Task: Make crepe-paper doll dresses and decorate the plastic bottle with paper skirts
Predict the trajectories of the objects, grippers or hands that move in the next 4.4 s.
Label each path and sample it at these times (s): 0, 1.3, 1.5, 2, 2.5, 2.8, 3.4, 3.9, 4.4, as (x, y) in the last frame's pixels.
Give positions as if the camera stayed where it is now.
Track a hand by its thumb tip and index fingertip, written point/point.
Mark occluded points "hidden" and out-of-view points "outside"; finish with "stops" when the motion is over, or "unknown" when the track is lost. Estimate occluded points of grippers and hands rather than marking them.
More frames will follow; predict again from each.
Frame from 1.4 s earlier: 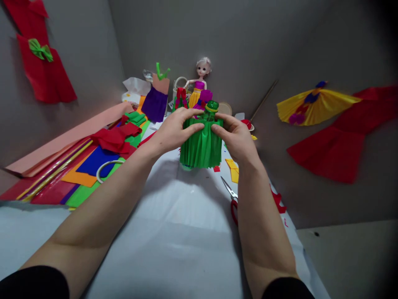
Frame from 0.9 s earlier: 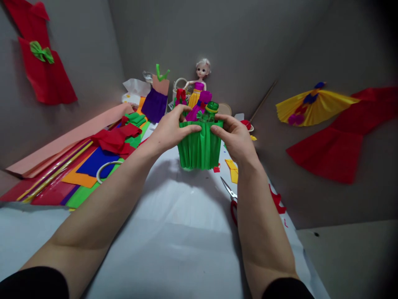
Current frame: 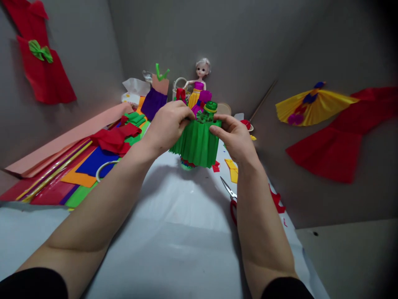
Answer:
left hand: (188, 121)/(196, 122) (195, 119)/(190, 115) (189, 124)/(196, 114) (191, 123)/(193, 105) (195, 126)/(192, 124) (195, 126)/(193, 120) (193, 125)/(195, 121) stops
right hand: (209, 128)/(211, 119) (210, 128)/(212, 120) (209, 128)/(212, 119) (211, 129)/(212, 120) (211, 129)/(213, 120) (210, 129)/(213, 120) (207, 128)/(211, 119) (205, 127)/(210, 119) (199, 128)/(209, 117)

